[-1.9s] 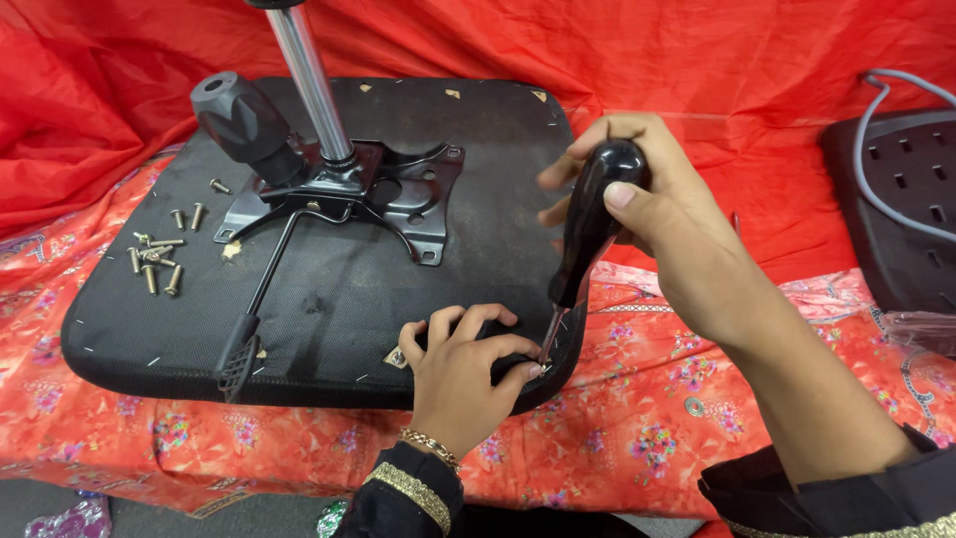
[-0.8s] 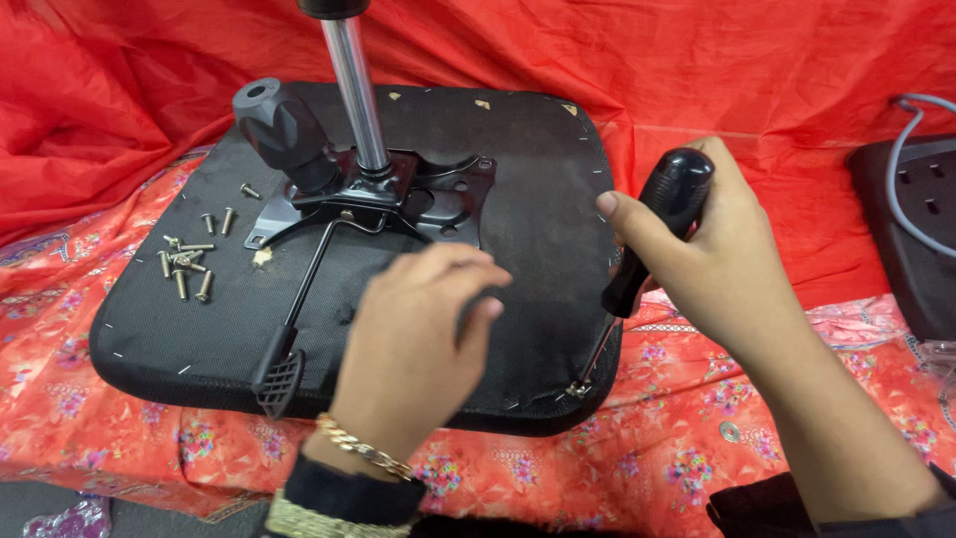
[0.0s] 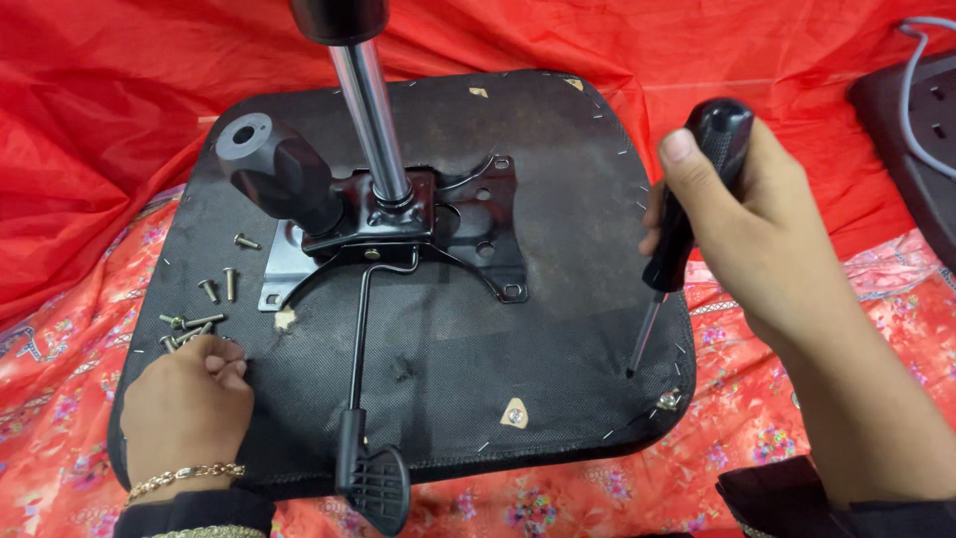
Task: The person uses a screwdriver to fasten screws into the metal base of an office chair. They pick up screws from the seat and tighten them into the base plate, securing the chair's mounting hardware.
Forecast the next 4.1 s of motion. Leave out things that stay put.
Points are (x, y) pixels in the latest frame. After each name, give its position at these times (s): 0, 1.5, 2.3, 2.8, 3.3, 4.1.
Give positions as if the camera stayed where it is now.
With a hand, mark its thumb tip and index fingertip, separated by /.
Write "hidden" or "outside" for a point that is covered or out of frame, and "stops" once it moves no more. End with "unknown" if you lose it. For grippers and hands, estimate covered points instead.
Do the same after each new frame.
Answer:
large black-handled screwdriver: (683, 227) (532, 321) (539, 313) (645, 221) (662, 243) (662, 245)
silver screw: hidden (337, 281) (392, 269) (445, 258) (497, 322) (497, 320)
metal chair base plate with gas cylinder: (393, 214) (405, 230) (402, 227) (422, 232) stops
left hand: (234, 360)/(234, 354) (356, 281)/(338, 243) (365, 285)/(341, 244) (441, 228)/(423, 222) (481, 302)/(471, 287) (490, 301)/(477, 284)
right hand: (673, 140)/(675, 165) (495, 300)/(493, 289) (495, 304)/(497, 280) (599, 181)/(616, 160) (642, 217)/(661, 169) (643, 210)/(659, 176)

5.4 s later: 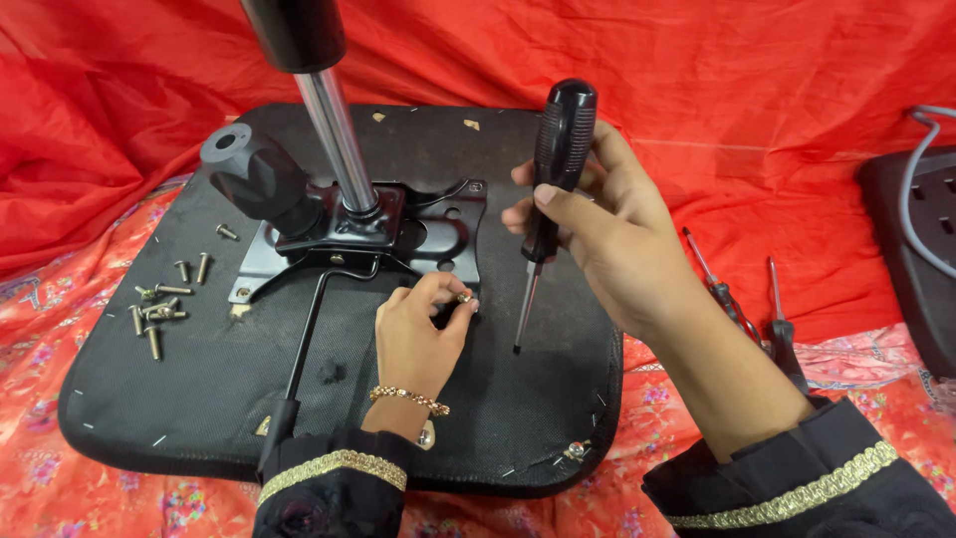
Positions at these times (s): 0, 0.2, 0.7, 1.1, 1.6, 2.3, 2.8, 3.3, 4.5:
large black-handled screwdriver: (548, 206) (545, 186) (521, 191) (518, 188) (505, 188) (505, 190) (508, 190) (474, 176) (454, 184)
right hand: (548, 191)/(554, 127) (534, 188)/(578, 98) (503, 198)/(570, 108) (497, 196)/(564, 110) (486, 201)/(552, 108) (487, 198)/(547, 109) (485, 195)/(555, 107) (453, 208)/(516, 53) (444, 166)/(421, 81)

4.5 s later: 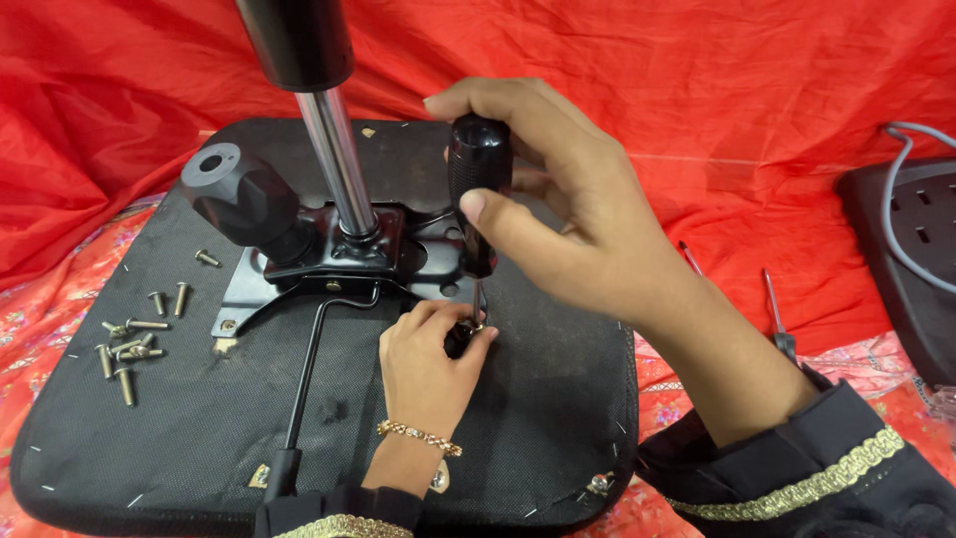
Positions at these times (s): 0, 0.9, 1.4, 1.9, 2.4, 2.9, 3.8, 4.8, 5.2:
large black-handled screwdriver: (478, 220) (487, 214) (480, 222) (470, 238) (454, 239) (336, 374) (466, 290) (533, 209) (531, 205)
left hand: (486, 331)/(472, 320) (478, 324)/(480, 311) (484, 323)/(476, 316) (461, 332)/(464, 291) (473, 329)/(470, 297) (466, 344)/(477, 324) (480, 340)/(464, 324) (471, 334)/(465, 318) (470, 332)/(467, 325)
right hand: (467, 200)/(442, 108) (448, 234)/(400, 144) (464, 217)/(425, 121) (471, 230)/(432, 128) (489, 239)/(448, 147) (416, 473)/(322, 336) (484, 302)/(449, 257) (510, 231)/(526, 184) (509, 231)/(523, 180)

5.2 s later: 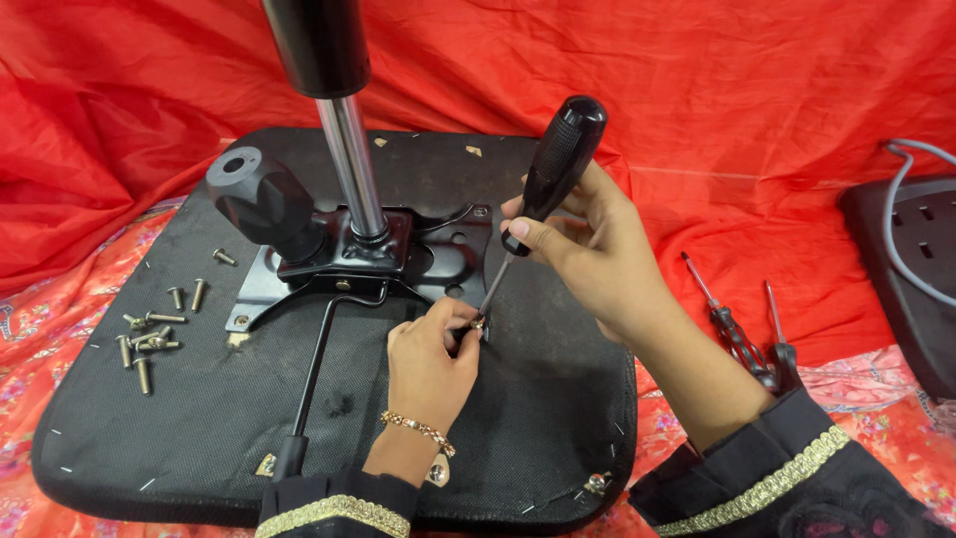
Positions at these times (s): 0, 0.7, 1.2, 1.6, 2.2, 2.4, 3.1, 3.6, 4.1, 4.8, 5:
large black-handled screwdriver: (535, 205) (524, 206) (512, 210) (478, 218) (481, 215) (477, 221) (470, 222) (477, 219) (467, 218) stops
left hand: (475, 328)/(472, 321) (477, 327)/(473, 321) (477, 327)/(473, 323) (467, 243)/(449, 186) (518, 216)/(478, 144) (506, 215)/(474, 153) (479, 211)/(457, 140) (500, 216)/(460, 144) (488, 211)/(456, 149) (486, 221)/(465, 150) (497, 229)/(459, 160)
right hand: (514, 229)/(528, 182) (501, 234)/(514, 179) (492, 242)/(499, 177) (458, 255)/(482, 199) (478, 241)/(469, 181) (473, 248)/(478, 189) (463, 264)/(460, 207) (465, 253)/(456, 184) (462, 250)/(471, 214) (467, 281)/(471, 210) (470, 264)/(473, 223)

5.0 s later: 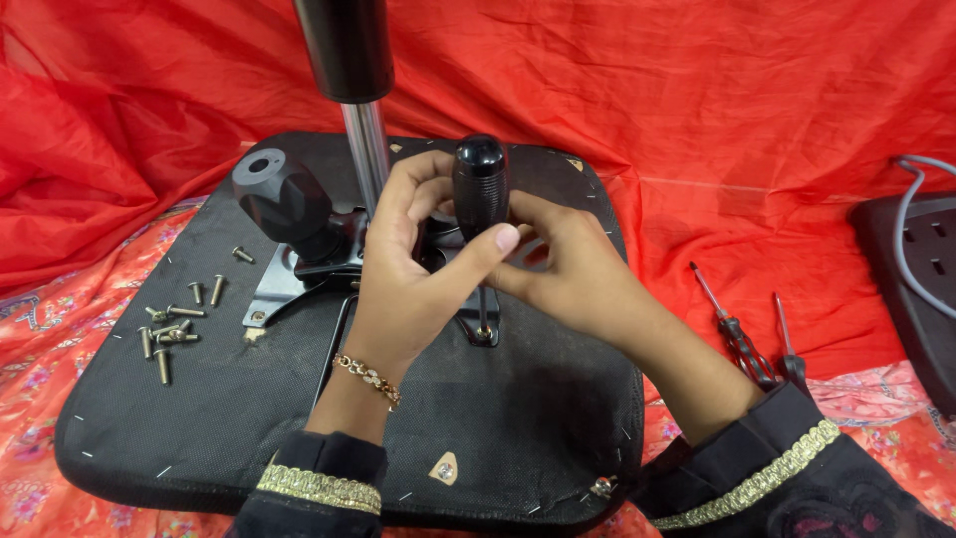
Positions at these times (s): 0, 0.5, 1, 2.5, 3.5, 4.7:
left hand: (508, 234)/(473, 167) (515, 240)/(474, 181) (508, 234)/(478, 179) (496, 241)/(462, 202) (508, 245)/(469, 190) (510, 254)/(473, 196)
right hand: (480, 268)/(484, 228) (484, 272)/(481, 219) (480, 272)/(475, 213) (473, 281)/(453, 232) (481, 277)/(471, 229) (481, 285)/(477, 229)

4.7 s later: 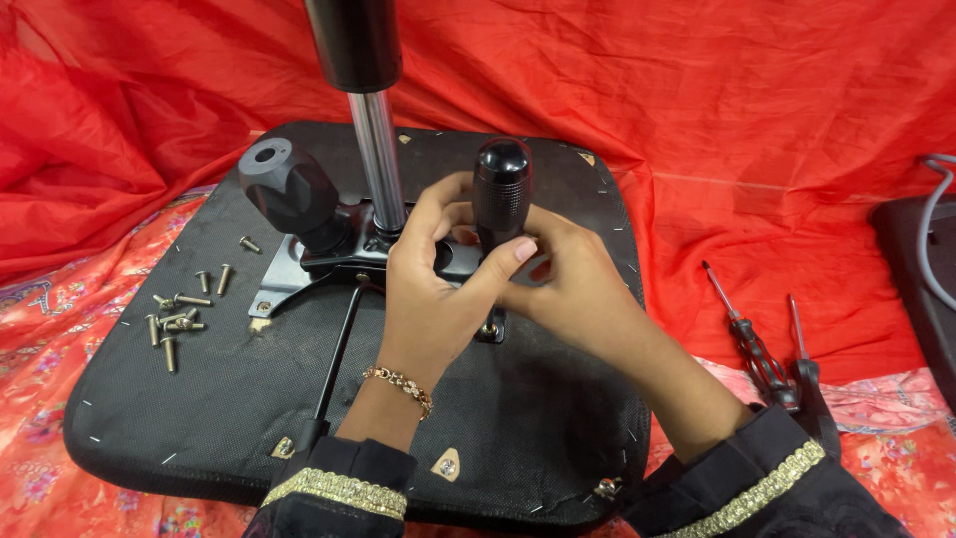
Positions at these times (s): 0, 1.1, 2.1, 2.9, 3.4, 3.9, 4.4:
large black-handled screwdriver: (497, 232) (508, 228) (512, 224) (530, 236) (521, 222) (520, 229) (517, 231)
left hand: (526, 249)/(489, 188) (507, 220)/(504, 187) (482, 309)/(491, 267) (494, 335)/(494, 324) (506, 339)/(491, 324) (488, 334)/(510, 314) (500, 340)/(482, 321)
right hand: (494, 280)/(491, 222) (490, 274)/(486, 211) (497, 271)/(527, 156) (504, 233)/(524, 119) (522, 200)/(515, 138) (532, 224)/(514, 108) (483, 224)/(521, 110)

